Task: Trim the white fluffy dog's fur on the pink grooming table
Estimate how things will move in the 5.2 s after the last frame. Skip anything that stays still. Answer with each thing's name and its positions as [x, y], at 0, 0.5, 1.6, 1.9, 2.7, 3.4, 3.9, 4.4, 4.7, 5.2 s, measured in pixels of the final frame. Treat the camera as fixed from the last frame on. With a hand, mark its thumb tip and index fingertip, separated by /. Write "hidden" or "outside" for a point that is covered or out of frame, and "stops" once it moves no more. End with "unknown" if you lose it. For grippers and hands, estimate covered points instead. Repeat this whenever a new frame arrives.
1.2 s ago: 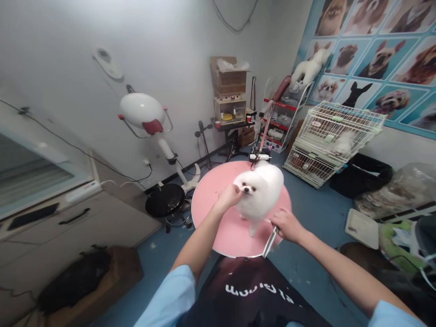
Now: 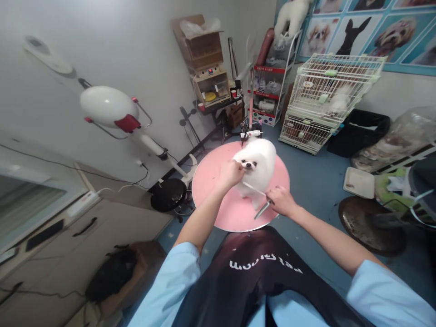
white fluffy dog: [257, 167] [256, 170] [254, 179] [256, 180] [252, 182] [246, 183] [248, 180] [250, 184] stops
purple metal comb: [258, 191] [262, 212] [238, 202] [236, 201] [230, 197] [223, 187] [230, 181] [226, 183] [232, 185] [230, 207]
grooming scissors: [263, 209] [266, 242] [234, 210] [232, 208] [225, 201] [217, 187] [227, 186] [220, 186] [228, 189] [225, 193]
left hand: [240, 172]/[241, 175] [242, 169]/[243, 173] [252, 173]/[248, 175] [250, 173]/[246, 175] [259, 175]/[256, 172] [266, 186]/[262, 178] [267, 189]/[264, 180] [264, 186]/[262, 178] [264, 185]/[262, 178] [264, 193]/[264, 189]
right hand: [270, 205]/[268, 207] [257, 220]/[255, 222] [226, 191]/[226, 194] unknown

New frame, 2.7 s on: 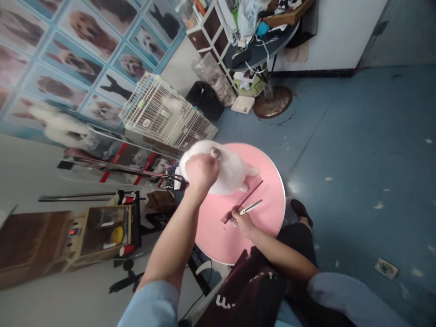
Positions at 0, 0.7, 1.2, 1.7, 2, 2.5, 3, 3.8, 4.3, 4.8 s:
purple metal comb: [243, 201] [231, 211] [224, 200] [224, 205] [228, 198] [255, 204] stops
grooming scissors: [247, 209] [231, 219] [230, 205] [229, 214] [233, 204] [240, 210] [226, 192] [214, 197] [223, 199] [234, 196]
left hand: [213, 159]/[211, 164] [225, 152]/[218, 157] [229, 152]/[221, 156] [226, 154]/[219, 158] [224, 155]/[219, 158] [234, 156]/[231, 157] [216, 155]/[213, 159] [199, 167]/[197, 171] [202, 166]/[200, 170] [208, 163]/[208, 167]
right hand: [225, 206]/[228, 209] [215, 213]/[217, 214] [210, 204]/[211, 206] [210, 209]/[212, 210] [217, 206]/[219, 210] [229, 222]/[232, 218] [218, 202]/[221, 198] [205, 196]/[209, 198] [212, 203]/[216, 203] [224, 205]/[229, 200]

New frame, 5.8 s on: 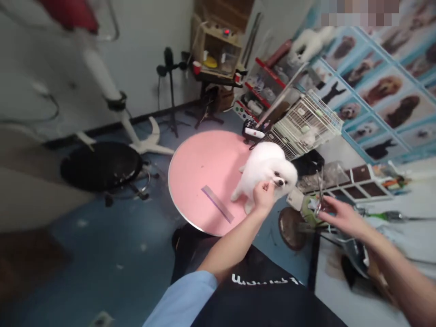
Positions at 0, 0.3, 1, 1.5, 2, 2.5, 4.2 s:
white fluffy dog: [264, 172] [259, 175] [257, 180] [255, 183] [255, 181] [255, 178] [254, 185]
grooming scissors: [320, 193] [272, 165] [263, 167] [256, 168] [257, 164] [259, 161] [246, 168]
left hand: [271, 183]/[273, 189] [277, 178]/[280, 183] unknown
right hand: [314, 210]/[312, 203] [292, 164]/[291, 163] unknown

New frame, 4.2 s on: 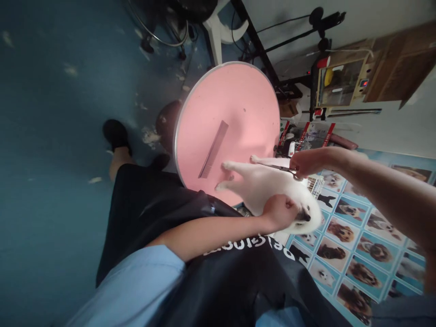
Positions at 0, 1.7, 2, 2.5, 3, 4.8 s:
grooming scissors: [281, 168] [277, 169] [282, 176] [286, 183] hidden [265, 261]
left hand: [297, 209]/[290, 215] [296, 207]/[291, 214] [294, 204]/[286, 209] [295, 202]/[290, 211] [294, 204]/[289, 211] [275, 194]/[270, 198]
right hand: [297, 181]/[299, 179] [293, 175]/[292, 172] [303, 183]/[302, 181] [311, 191]/[309, 191] unknown

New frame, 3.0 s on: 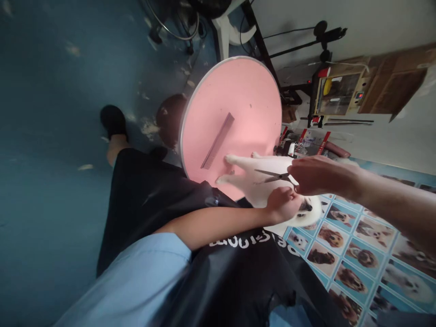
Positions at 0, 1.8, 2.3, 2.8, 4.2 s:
white fluffy dog: [267, 184] [268, 176] [262, 172] stops
grooming scissors: hidden [261, 258] [185, 228] [232, 176] [242, 163]
left hand: [296, 198]/[292, 203] [278, 187]/[272, 191] [288, 175]/[280, 173] [283, 184]/[277, 181] [281, 187]/[276, 187]

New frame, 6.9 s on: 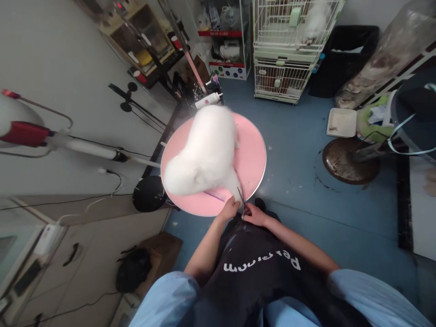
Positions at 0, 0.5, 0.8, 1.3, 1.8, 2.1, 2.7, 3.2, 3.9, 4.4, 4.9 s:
grooming scissors: [243, 203] [242, 202] [244, 203] [245, 201] [244, 197] [244, 195] [243, 193] [243, 194] [247, 204] [247, 204] [249, 200]
right hand: [242, 218]/[242, 212] [246, 218]/[244, 212] [247, 217]/[245, 212] [249, 214]/[246, 209] [248, 207]/[244, 203] [249, 204]/[243, 200] [249, 200]/[243, 198] [248, 202]/[243, 200] [250, 215]/[247, 209] [250, 216]/[247, 209] [252, 212]/[248, 205]

